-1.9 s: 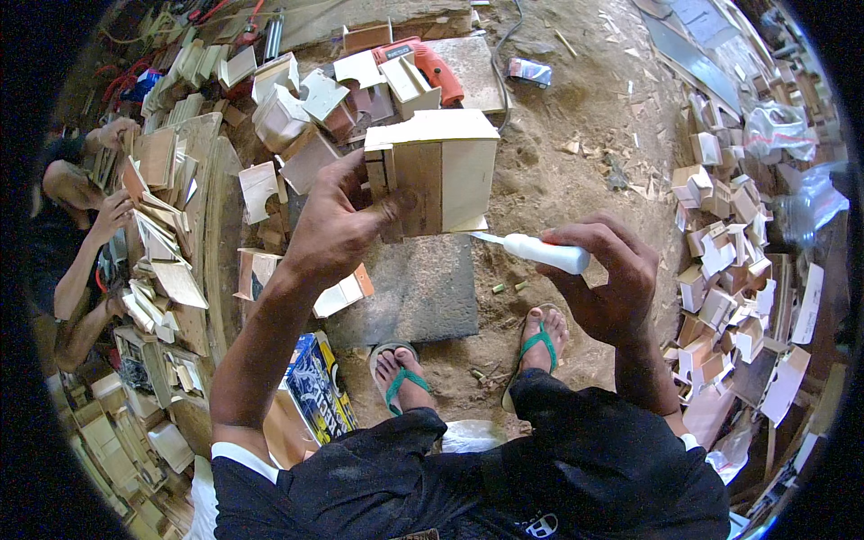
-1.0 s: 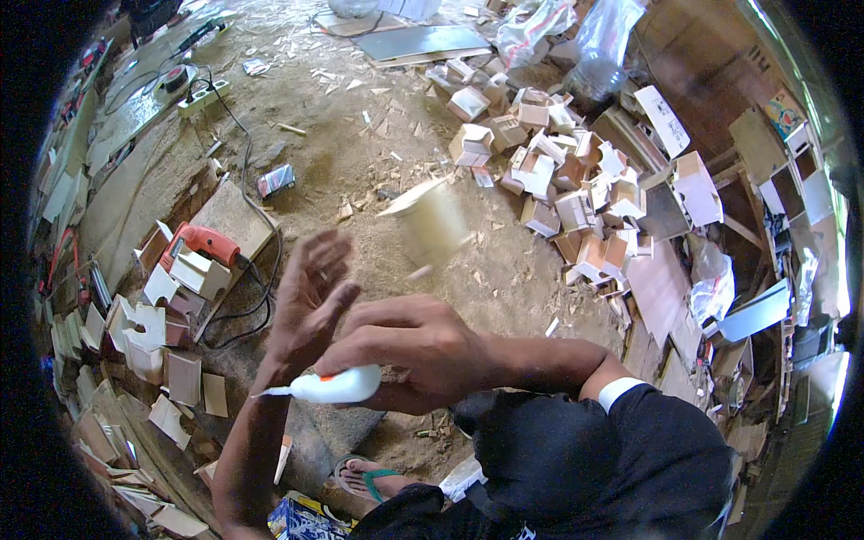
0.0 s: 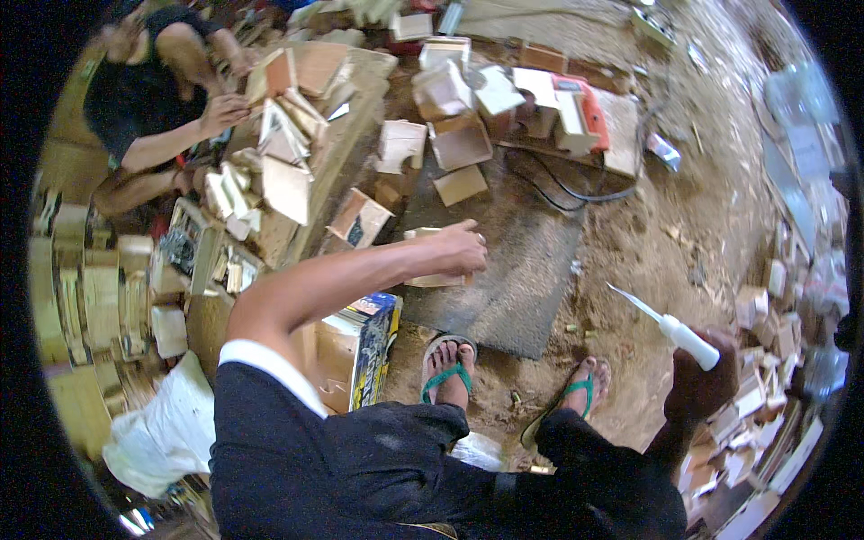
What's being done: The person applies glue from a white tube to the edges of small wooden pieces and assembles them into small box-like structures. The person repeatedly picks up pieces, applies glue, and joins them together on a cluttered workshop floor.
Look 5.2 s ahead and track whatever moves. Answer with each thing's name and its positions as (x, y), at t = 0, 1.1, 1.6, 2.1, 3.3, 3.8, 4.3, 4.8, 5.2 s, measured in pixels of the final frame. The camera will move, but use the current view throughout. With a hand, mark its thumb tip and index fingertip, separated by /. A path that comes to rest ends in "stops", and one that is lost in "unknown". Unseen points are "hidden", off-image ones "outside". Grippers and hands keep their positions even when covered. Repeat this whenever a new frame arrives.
white glue bottle: (687, 340) (669, 285) (668, 287) (665, 292) (636, 317) (662, 312) (649, 308) stops
small plywood box with orange strip: (437, 259) (607, 244) (609, 248) (609, 251) (612, 228) (601, 225) (603, 225) (600, 220) (598, 217)
left hand: (456, 270)/(472, 268) (574, 238)/(575, 217) (576, 241)/(576, 219) (576, 244)/(576, 221) (570, 243)/(576, 199) (565, 221)/(561, 190) (565, 221)/(561, 187) (562, 218)/(555, 179) (555, 209)/(553, 177)
right hand: (678, 344)/(695, 336) (664, 290)/(681, 274) (670, 296)/(681, 276) (663, 298)/(681, 284) (641, 326)/(645, 304) (652, 315)/(672, 301) (639, 308)/(660, 300) (635, 310)/(658, 300) (646, 315)/(654, 293)

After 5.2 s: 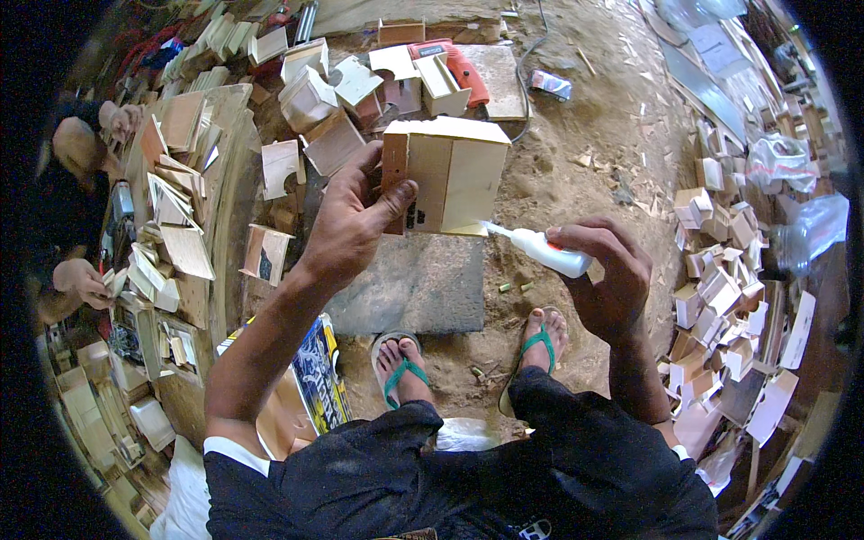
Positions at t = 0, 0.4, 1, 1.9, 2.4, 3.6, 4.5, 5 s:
white glue bottle: (548, 251) (535, 266) (579, 256) (638, 294) (591, 290) (596, 300) (571, 260) (564, 268)
small plywood box with orange strip: (445, 175) (449, 180) (409, 223) hidden hidden hidden hidden hidden
small plywood box with black patch: (266, 252) (266, 252) (266, 252) (266, 252) (266, 250) (375, 227) (453, 232) (460, 246)
left hand: (415, 181)/(410, 148) (421, 188)/(419, 151) (396, 228)/(399, 197) (334, 212)/(330, 202) (304, 268)/(286, 256) (356, 245)/(369, 222) (420, 218)/(402, 171) (431, 232)/(414, 180)
right hand: (556, 258)/(554, 233) (547, 269)/(535, 247) (577, 270)/(592, 249) (623, 294)/(646, 281) (576, 296)/(600, 278) (583, 303)/(605, 285) (571, 264)/(583, 242) (573, 273)/(574, 244)

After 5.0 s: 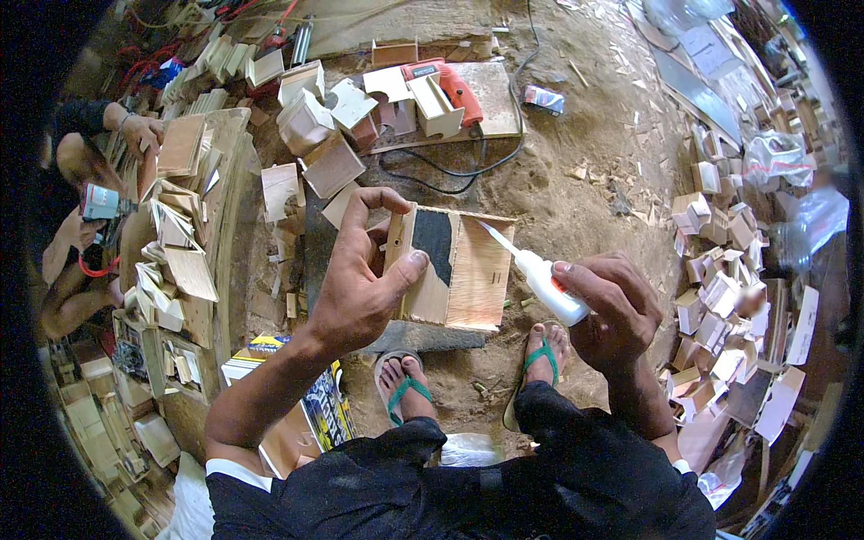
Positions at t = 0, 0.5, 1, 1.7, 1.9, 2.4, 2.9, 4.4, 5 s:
white glue bottle: (551, 286) (560, 314) (534, 323) (546, 310) (588, 331) (620, 350) (635, 328) hidden hidden
small plywood box with black patch: (450, 267) (429, 238) (434, 237) (416, 237) (488, 230) hidden hidden hidden hidden
small plywood box with pink end: (332, 166) (332, 166) (332, 166) (332, 166) (332, 166) (339, 163) (345, 159) hidden (400, 248)
left hand: (422, 255)/(403, 205) (405, 236)/(384, 189) (408, 239)/(385, 185) (382, 226)/(385, 179) (478, 212)/(491, 177) (487, 148)/(494, 139) (355, 146)/(350, 136) (366, 224)/(324, 203) (410, 230)/(388, 205)
right hand: (561, 290)/(559, 262) (558, 311)/(563, 290) (542, 320)/(533, 305) (559, 320)/(562, 300) (589, 337)/(602, 317) (618, 358)/(638, 336) (615, 336)/(644, 312) (329, 218)/(329, 197) (430, 140)/(429, 129)

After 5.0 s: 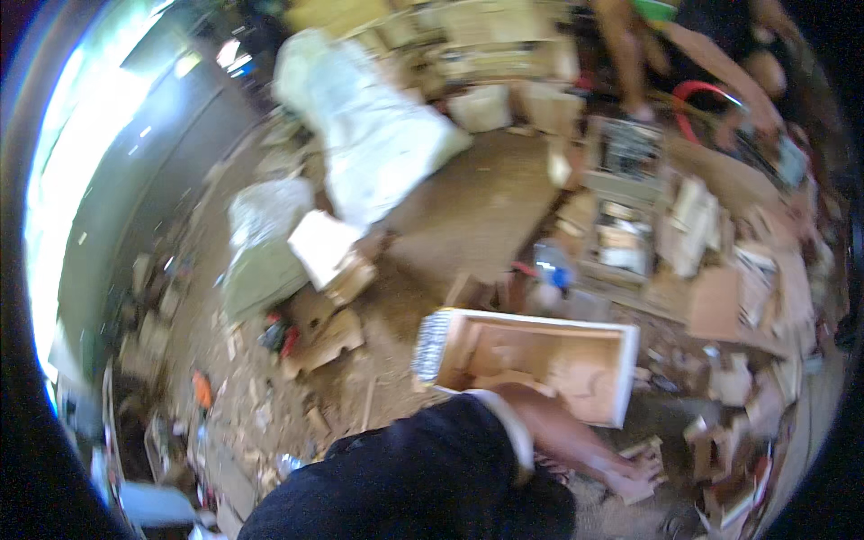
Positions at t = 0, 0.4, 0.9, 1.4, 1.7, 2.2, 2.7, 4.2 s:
small plywood box with pink end: (640, 470) (670, 466) (677, 464) (671, 473) (668, 473) (667, 477) (670, 477) (694, 459)
left hand: (652, 482)/(679, 469) (662, 467)/(667, 455) (690, 436)/(689, 445) (659, 473)/(677, 459) (657, 479)/(676, 454) (657, 487)/(671, 459) (659, 491)/(674, 462) (673, 476)/(695, 444)

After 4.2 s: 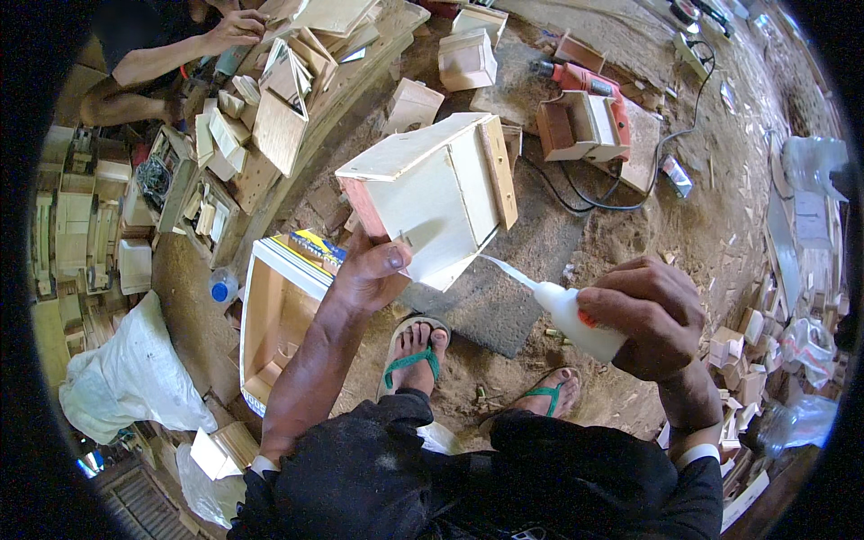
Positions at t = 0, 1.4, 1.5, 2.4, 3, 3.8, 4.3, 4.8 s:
white glue bottle: (581, 321) (664, 255) (686, 265) (803, 380) (765, 364) (752, 333) (735, 301) (717, 292)
small plywood box with pink end: (429, 196) (446, 202) (447, 186) hidden hidden hidden hidden hidden
small pale plywood box with slatted front: (509, 142) (509, 142) (509, 142) (490, 141) (479, 140) (473, 164) (469, 167) (505, 156)
left hand: (396, 254)/(412, 189) (419, 224)/(430, 198) (431, 183)/(440, 181) (581, 198)/(584, 193) (498, 134)/(500, 113) (468, 200)/(472, 175) (460, 160)/(452, 146) (489, 153)/(482, 138)
right hand: (585, 324)/(582, 293) (644, 265)/(662, 242) (678, 274)/(693, 253) (791, 395)/(809, 370) (763, 379)/(769, 357) (755, 343)/(761, 322) (738, 310)/(743, 294) (703, 295)/(720, 286)

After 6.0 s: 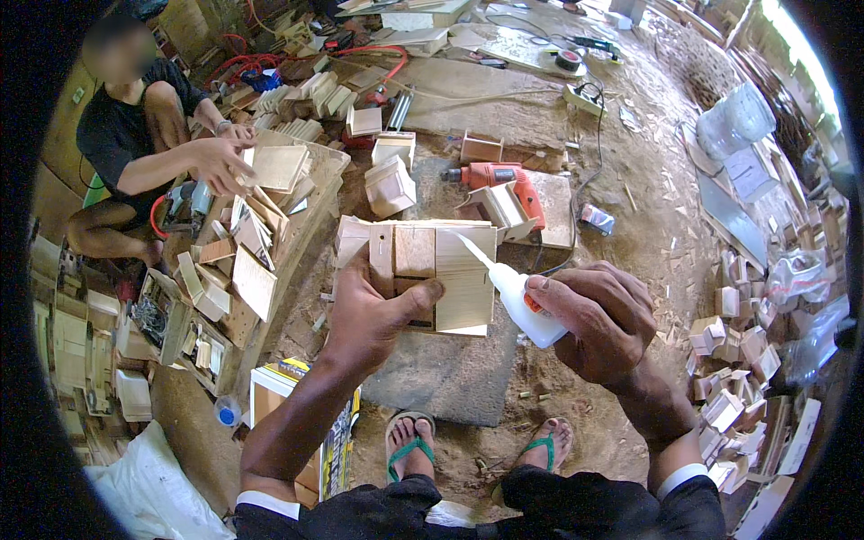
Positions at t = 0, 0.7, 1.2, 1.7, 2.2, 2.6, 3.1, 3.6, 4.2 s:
white glue bottle: (527, 305) (563, 324) (536, 332) (553, 329) (552, 297) (551, 296) (538, 301) (565, 330) (617, 415)
small pale plywood box with slatted front: (419, 274) (400, 241) (422, 250) (423, 251) (423, 239) (423, 236) (426, 235) (436, 244) hidden
left hand: (439, 280)/(432, 255) (409, 262)/(399, 227) (415, 267)/(404, 233) (416, 268)/(405, 234) (429, 272)/(415, 238) (434, 273)/(419, 238) (439, 275)/(420, 238) (413, 225)/(400, 206) (551, 282)/(552, 277)
right hand: (544, 310)/(533, 279) (557, 329)/(564, 304) (540, 333)/(538, 314) (546, 332)/(551, 308) (534, 310)/(557, 282) (533, 308)/(555, 281) (524, 312)/(545, 289) (560, 349)/(590, 317) (624, 418)/(635, 381)

